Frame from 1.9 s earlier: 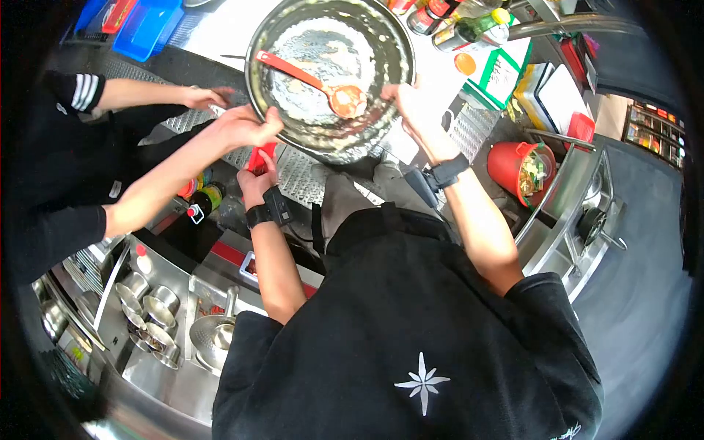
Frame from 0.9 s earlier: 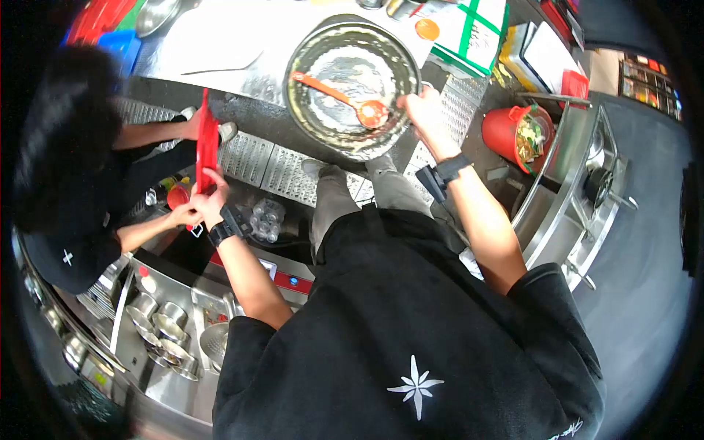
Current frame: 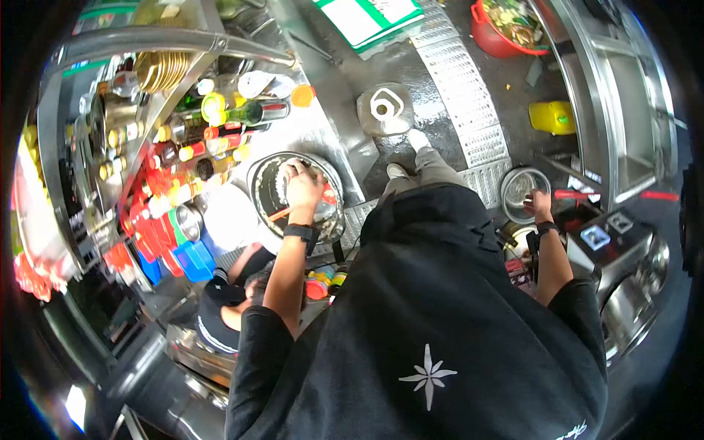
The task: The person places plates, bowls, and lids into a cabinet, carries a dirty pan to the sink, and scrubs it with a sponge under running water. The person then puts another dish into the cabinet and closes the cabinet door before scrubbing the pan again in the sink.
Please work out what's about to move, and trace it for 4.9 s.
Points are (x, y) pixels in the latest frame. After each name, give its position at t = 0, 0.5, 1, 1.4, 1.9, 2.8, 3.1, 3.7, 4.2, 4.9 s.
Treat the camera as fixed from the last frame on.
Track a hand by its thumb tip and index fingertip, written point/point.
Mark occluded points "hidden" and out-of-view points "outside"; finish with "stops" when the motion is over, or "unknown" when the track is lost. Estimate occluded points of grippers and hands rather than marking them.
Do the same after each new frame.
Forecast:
dirty black pan: (294, 198) (298, 189) (298, 189) (298, 189) (303, 186) (311, 177) (391, 123) (639, 121) (616, 117) (640, 123)
red ladle: (312, 202) (312, 202) (312, 202) (312, 202) (310, 196) (315, 190) (395, 140) (632, 121) (610, 115) (597, 113)
left hand: (320, 171)/(293, 158) (306, 156)/(289, 158) (314, 174)/(301, 146) (317, 175)/(320, 150) (300, 172)/(298, 165) (279, 172)/(275, 155) (370, 97)/(370, 78) (644, 91)/(639, 82) (625, 94)/(623, 97) (643, 95)/(642, 106)
right hand: (531, 187)/(528, 189) (487, 240)/(483, 236) (531, 216)/(528, 213) (504, 126)/(501, 127) (327, 178)/(342, 153) (359, 165)/(361, 161) (451, 133)/(448, 128) (641, 148)/(638, 150) (621, 141)/(620, 147) (660, 127)/(664, 128)

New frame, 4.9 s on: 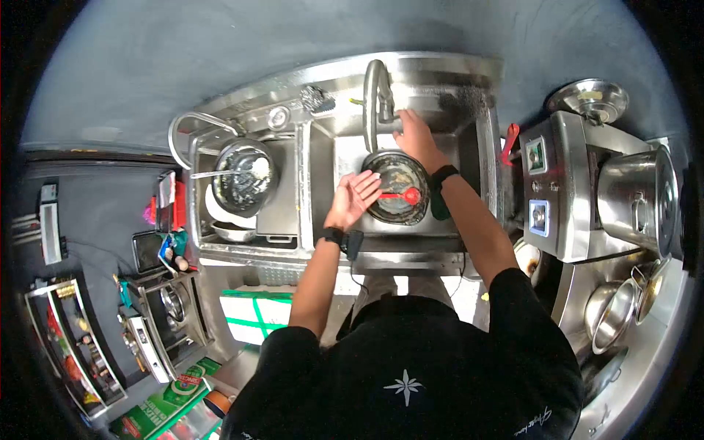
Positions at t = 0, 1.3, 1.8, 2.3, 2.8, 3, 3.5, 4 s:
dirty black pan: (395, 188) (392, 187) (402, 186) (409, 184) (408, 187) (416, 190) (420, 189) (414, 189)
left hand: (353, 171)/(371, 169) (356, 227)/(357, 224) (348, 251)/(344, 248) stops
right hand: (397, 128)/(398, 109) (410, 214)/(414, 212) (424, 202)/(420, 188) (426, 197)/(416, 186) (415, 199)/(414, 190) (415, 185)/(409, 176) (403, 196)/(400, 189) (407, 205)/(405, 197)

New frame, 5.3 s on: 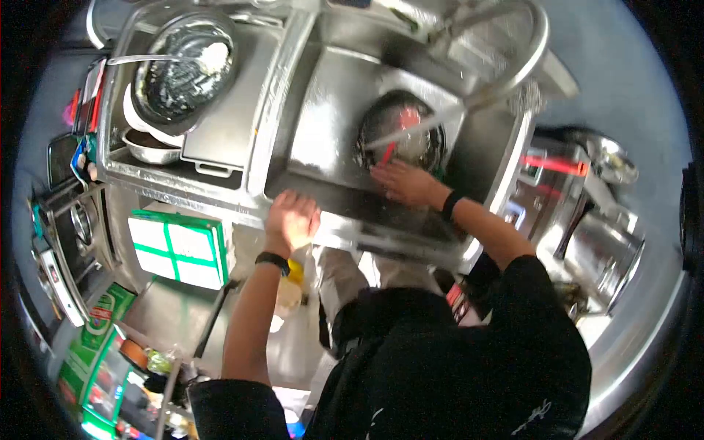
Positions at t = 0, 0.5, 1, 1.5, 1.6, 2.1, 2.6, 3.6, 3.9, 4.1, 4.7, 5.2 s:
dirty black pan: (400, 136) (399, 139) (399, 142) (400, 145) (402, 144) (401, 146) (396, 146) (389, 138) (395, 130) (403, 144) (368, 150) (360, 140)
red ladle: (398, 136) (398, 136) (398, 136) (398, 136) (398, 136) (398, 136) (377, 116) (421, 152) stops
right hand: (388, 190)/(374, 168) (376, 188)/(379, 158) (428, 201)/(420, 170) (442, 155)/(437, 141) (432, 170)/(433, 161) (437, 157)/(428, 145) (361, 121)/(359, 132) (397, 184)/(396, 173) (397, 154)/(395, 134) (409, 163)/(408, 147) (383, 167)/(375, 142) (364, 187)/(357, 176)

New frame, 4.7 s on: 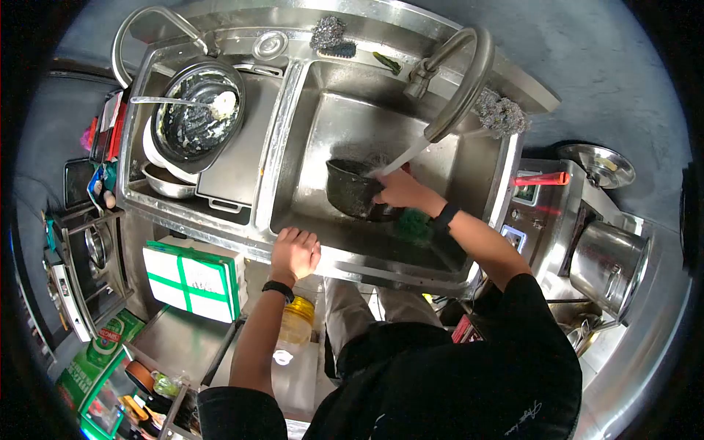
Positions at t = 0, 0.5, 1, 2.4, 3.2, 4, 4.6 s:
dirty black pan: (363, 187) (358, 179) (369, 173) (371, 175) (361, 188) hidden hidden
left hand: (316, 243)/(311, 242) (316, 242)/(310, 241) (315, 242)/(309, 242) (313, 242)/(306, 245) (306, 263)/(299, 250) (377, 399)/(377, 394) (368, 433)/(370, 430)
right hand: (377, 202)/(369, 180) (363, 223)/(357, 213) (367, 200)/(353, 181) (363, 207)/(359, 194) (402, 207)/(400, 210) (364, 251)/(366, 242) outside

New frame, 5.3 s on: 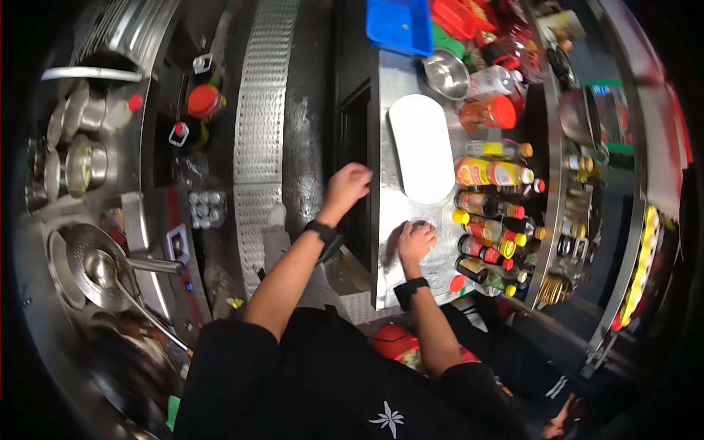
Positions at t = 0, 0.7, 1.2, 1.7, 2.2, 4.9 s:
white oblong plate: (421, 148) (423, 148) (270, 156) (277, 172) (296, 171) hidden
left hand: (367, 172)/(365, 172) (407, 159)/(397, 151) (262, 178)/(254, 166) (264, 183)/(258, 177) (276, 182)/(271, 174) (373, 80)/(373, 57)
right hand: (408, 222)/(426, 221) (411, 225)/(429, 225) (414, 225)/(429, 224) (298, 181)/(302, 184) (311, 189)/(314, 188) unknown

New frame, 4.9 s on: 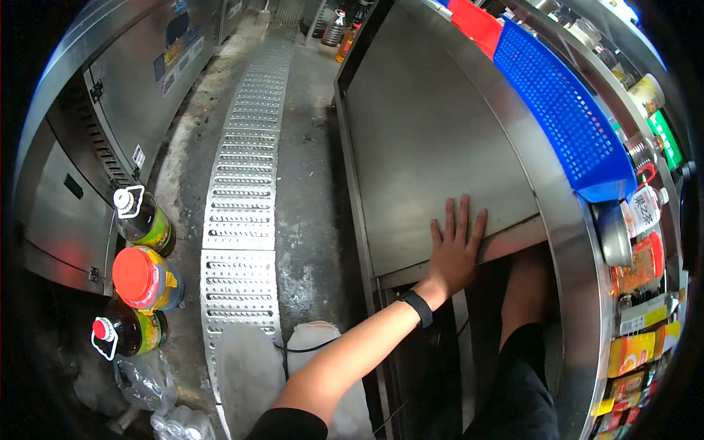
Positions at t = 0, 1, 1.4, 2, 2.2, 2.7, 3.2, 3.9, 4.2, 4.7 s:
left hand: (470, 250)/(481, 205) (470, 252)/(478, 198) (456, 217)/(465, 164) (454, 195)/(454, 147) (455, 195)/(453, 148) (451, 199)/(447, 150) (452, 200)/(449, 154) (350, 364)/(346, 369) outside unknown

